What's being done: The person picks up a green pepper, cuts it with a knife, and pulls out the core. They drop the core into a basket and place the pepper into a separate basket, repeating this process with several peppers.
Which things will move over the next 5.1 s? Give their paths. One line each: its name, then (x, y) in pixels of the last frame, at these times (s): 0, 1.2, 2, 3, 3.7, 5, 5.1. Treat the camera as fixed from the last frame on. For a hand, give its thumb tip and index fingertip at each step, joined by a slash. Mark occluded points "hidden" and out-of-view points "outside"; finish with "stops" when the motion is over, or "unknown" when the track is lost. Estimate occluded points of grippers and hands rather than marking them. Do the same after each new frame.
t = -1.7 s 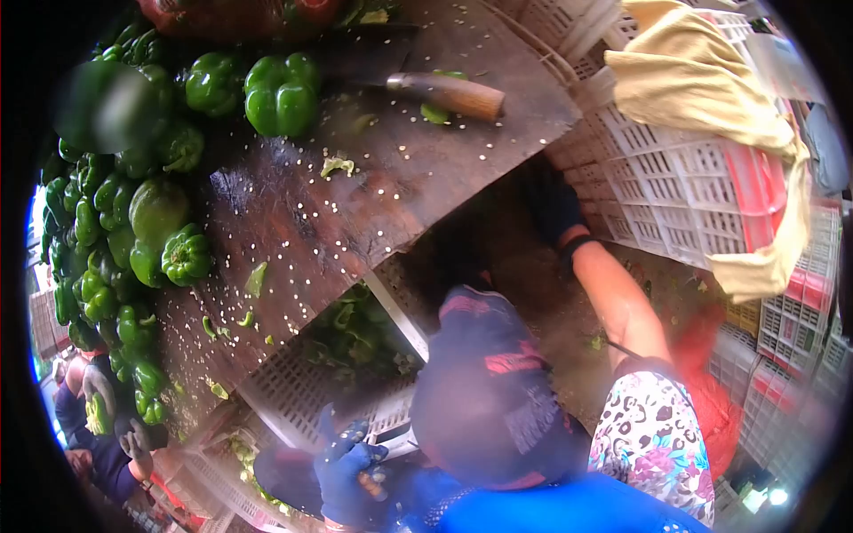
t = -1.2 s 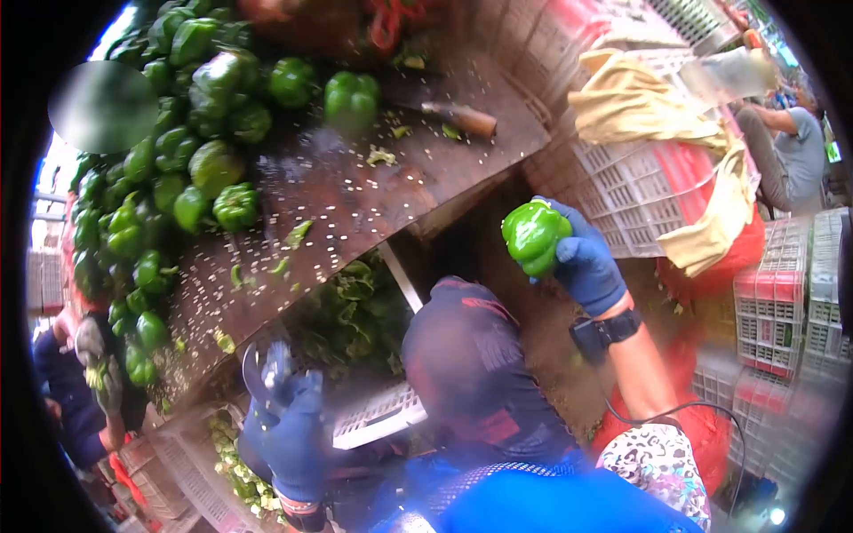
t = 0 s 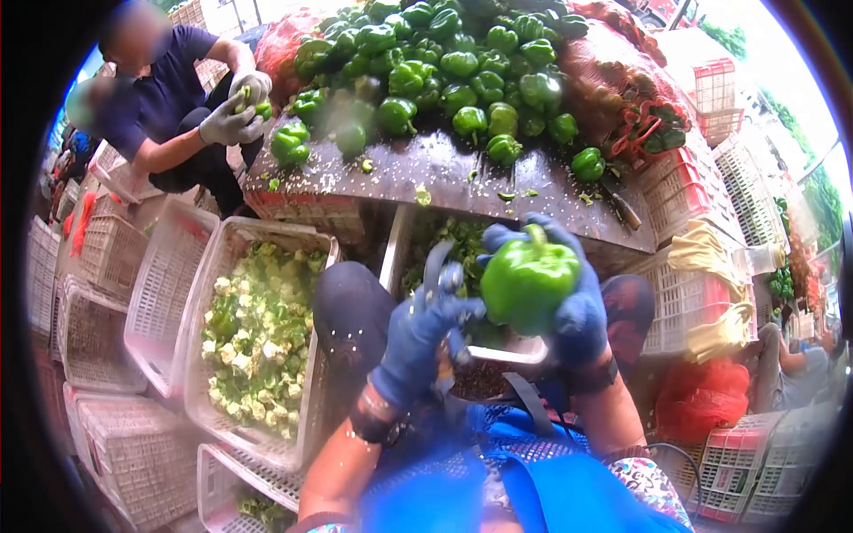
curved knife: (437, 282) (457, 249) (453, 269) (408, 284) (508, 285) (535, 319) (493, 323)
green pepper with long stem: (529, 281) (539, 265) (505, 251) hidden hidden hidden hidden
left hand: (470, 316)/(472, 289) (497, 281)/(474, 252) (475, 293)/(478, 294) (421, 283)/(421, 276) (525, 307)/(520, 310) (535, 330)/(530, 317) (490, 351)/(488, 326)
right hand: (564, 317)/(531, 219) (535, 292)/(533, 243) (496, 270)/(502, 233) (648, 277)/(646, 268) (559, 308)/(569, 300) (585, 300)/(604, 229) (596, 288)/(612, 229)

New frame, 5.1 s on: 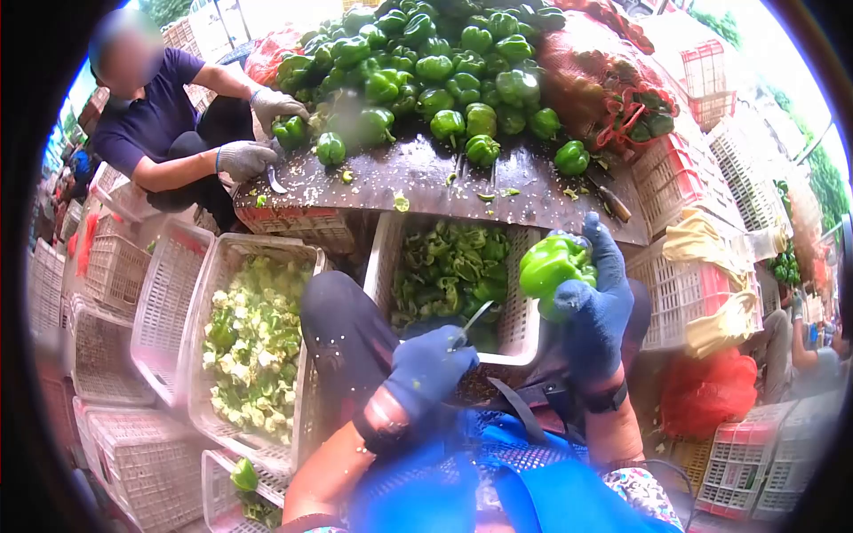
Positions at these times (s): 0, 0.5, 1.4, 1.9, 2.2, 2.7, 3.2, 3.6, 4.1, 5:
curved knife: (469, 326) (476, 306) (506, 288) (477, 292) (395, 224) (215, 313) (419, 206) (440, 292) (439, 247) (494, 252)
light green pepper: (556, 270) (489, 331) (518, 312) (490, 308) (482, 282) hidden hidden hidden hidden hidden
small green pepper: (482, 149) (482, 149) (482, 149) (482, 149) (482, 149) (482, 149) (468, 219) (491, 234) (480, 282) (495, 282)
left hand: (467, 354)/(464, 329) (488, 346)/(489, 289) (501, 317)/(510, 296) (488, 328)/(472, 312) (438, 254)/(430, 244) (249, 321)/(228, 304) (427, 230)/(435, 228) (445, 316)/(444, 317) (465, 311)/(456, 244) (492, 290)/(488, 263)
right hand: (557, 287)/(580, 223) (485, 362)/(483, 281) (525, 280)/(490, 288) (482, 320)/(470, 297) (522, 256)/(472, 255) (487, 166)/(506, 138) (461, 239)/(453, 157) (477, 272)/(466, 167) (461, 320)/(470, 240) (496, 283)/(469, 259)

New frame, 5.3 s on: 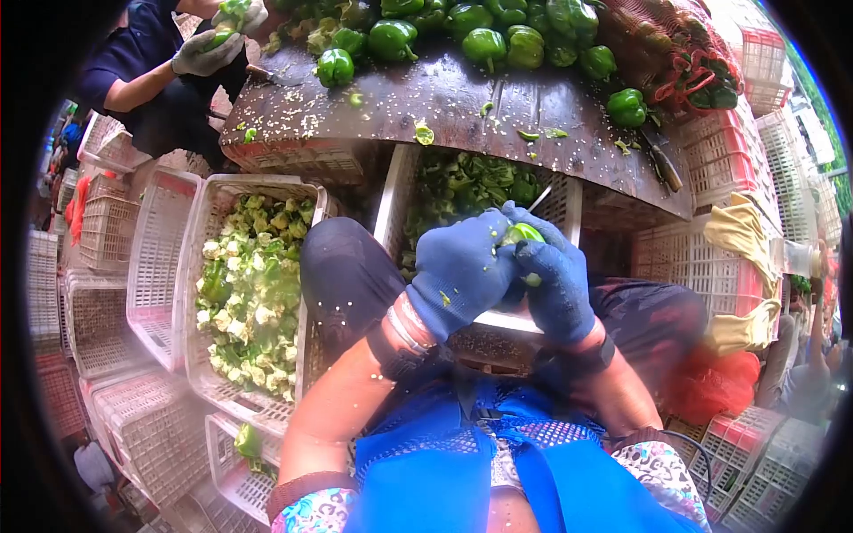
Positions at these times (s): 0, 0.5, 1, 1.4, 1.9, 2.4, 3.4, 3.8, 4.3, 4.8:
curved knife: (536, 203) (241, 194) (251, 216) (475, 174) (530, 253) (535, 195) (462, 213) (481, 233) (380, 176) (389, 185)
lobed green pepper: (626, 108) (626, 108) (620, 96) (520, 195) (554, 226) (542, 230) (500, 243) (501, 275) (515, 266) hidden
left hand: (519, 244)/(511, 230) (290, 225)/(279, 196) (302, 224)/(276, 194) (520, 216)/(505, 168) (535, 286)/(535, 287) (539, 265)/(508, 192) (484, 258)/(482, 218) (510, 282)/(498, 263) (438, 217)/(436, 213) (428, 230)/(430, 201)
right hand: (527, 249)/(508, 212) (529, 240)/(527, 179) (609, 98)/(621, 71) (549, 186)/(528, 160) (568, 235)/(583, 173) (562, 234)/(561, 185) (507, 224)/(495, 197) (508, 275)/(483, 234) (513, 258)/(500, 208) (415, 230)/(408, 208)

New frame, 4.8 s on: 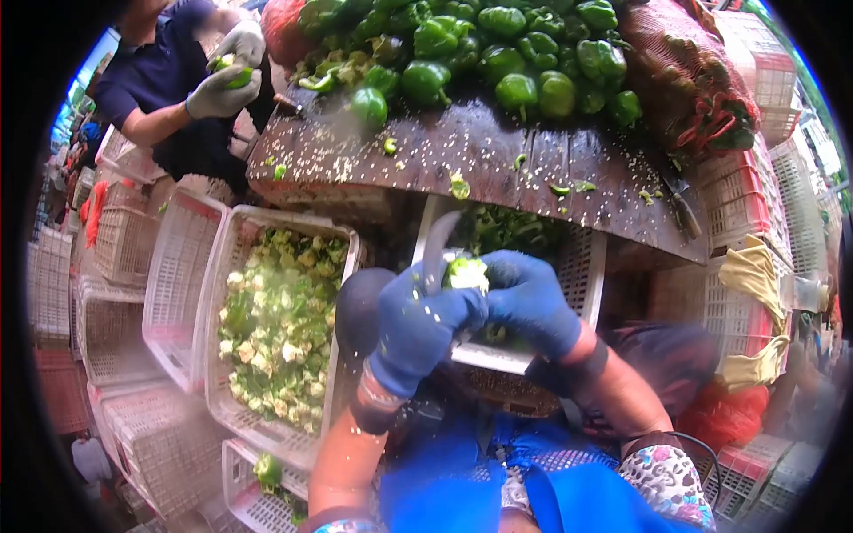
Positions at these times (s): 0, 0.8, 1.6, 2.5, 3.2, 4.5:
curved knife: (435, 253) (251, 268) (444, 215) (478, 351) (354, 387) (264, 459)
yellowish green pepper: (556, 95) (551, 93) (516, 230) (532, 270) (417, 391) (301, 448)
left hand: (473, 300)/(474, 270) (283, 280)/(270, 262) (499, 259)/(465, 186) (480, 371)/(478, 355) (390, 434)/(373, 376) (312, 481)/(259, 460)
right hand: (464, 305)/(455, 278) (548, 123)/(547, 67) (535, 256)/(542, 174) (562, 287)/(557, 223) (407, 419)/(383, 362) (308, 472)/(300, 444)

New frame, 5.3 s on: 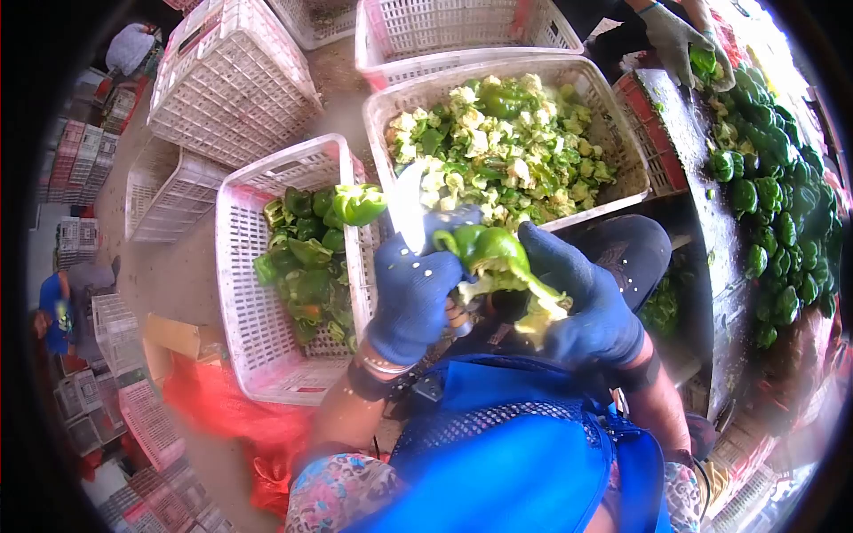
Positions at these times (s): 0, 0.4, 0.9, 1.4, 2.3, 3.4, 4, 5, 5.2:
curved knife: (411, 220) (323, 250) (203, 253) (275, 214) (491, 143) (478, 173) (294, 214) (261, 281) (262, 266)
yellowish green pepper: (496, 260) (408, 265) (289, 254) (275, 243) hidden hidden hidden hidden hidden
pale green pepper half: (359, 204) (359, 204) (359, 204) (364, 198) (555, 177) hidden hidden hidden hidden
left hand: (456, 264)/(470, 247) (367, 277)/(371, 223) (257, 248)/(215, 210) (372, 220)/(360, 195) (504, 185)/(543, 194) (505, 189)/(495, 168) (295, 227)/(295, 228) (276, 276)/(290, 276) (278, 271)/(292, 268)
right hand: (545, 354)/(528, 227) (479, 273)/(450, 198) (511, 196)/(516, 174) (504, 188)/(512, 177) (558, 256)/(551, 229) (614, 191)/(610, 154) (656, 249)/(657, 219) (671, 258)/(669, 228) (680, 268)/(679, 242)

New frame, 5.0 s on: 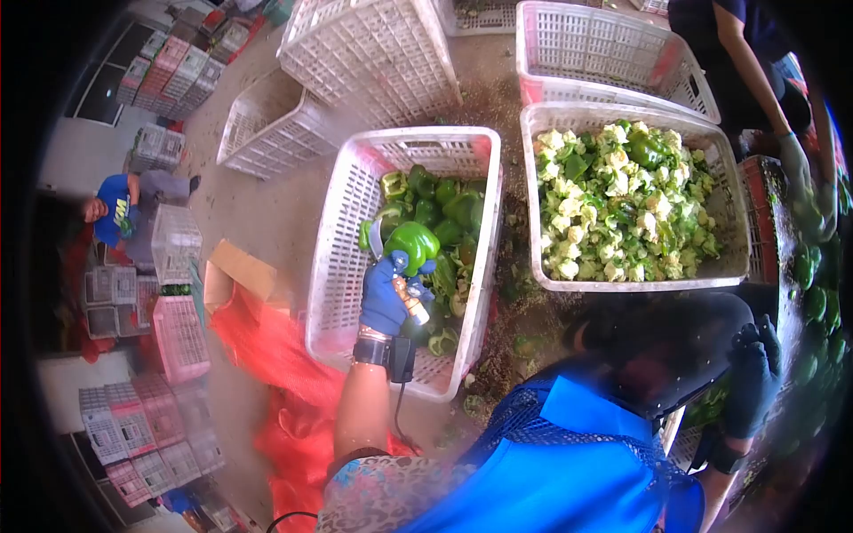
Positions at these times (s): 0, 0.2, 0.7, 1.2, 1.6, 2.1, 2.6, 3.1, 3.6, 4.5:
curved knife: (380, 251) (391, 237) (591, 277) (436, 212) hidden hidden hidden (399, 203) (538, 199) (700, 306)
dark green pepper piece: (412, 247) (426, 239) (625, 312) hidden hidden hidden hidden hidden hidden hidden
bright green pepper piece: (365, 236) (365, 236) (365, 236) (365, 236) (365, 236) (368, 228) (378, 235) (455, 220) (580, 261) (705, 341)
left hand: (398, 251)/(412, 256) (407, 248)/(422, 249) (596, 335)/(608, 330) (436, 227)/(432, 222) (457, 232)/(446, 225) (384, 235)/(366, 232) (388, 236)/(384, 239) (420, 224)/(442, 214) (563, 272)/(597, 244) (706, 360)/(714, 353)
right hand: (757, 348)/(761, 320) (759, 359)/(763, 335) (664, 334)/(646, 270) (750, 391)/(752, 378) (731, 370)/(730, 363) (723, 362)/(718, 358) (725, 368)/(721, 366) (740, 375)/(743, 361) (744, 389)/(752, 368) (715, 369)/(719, 351)

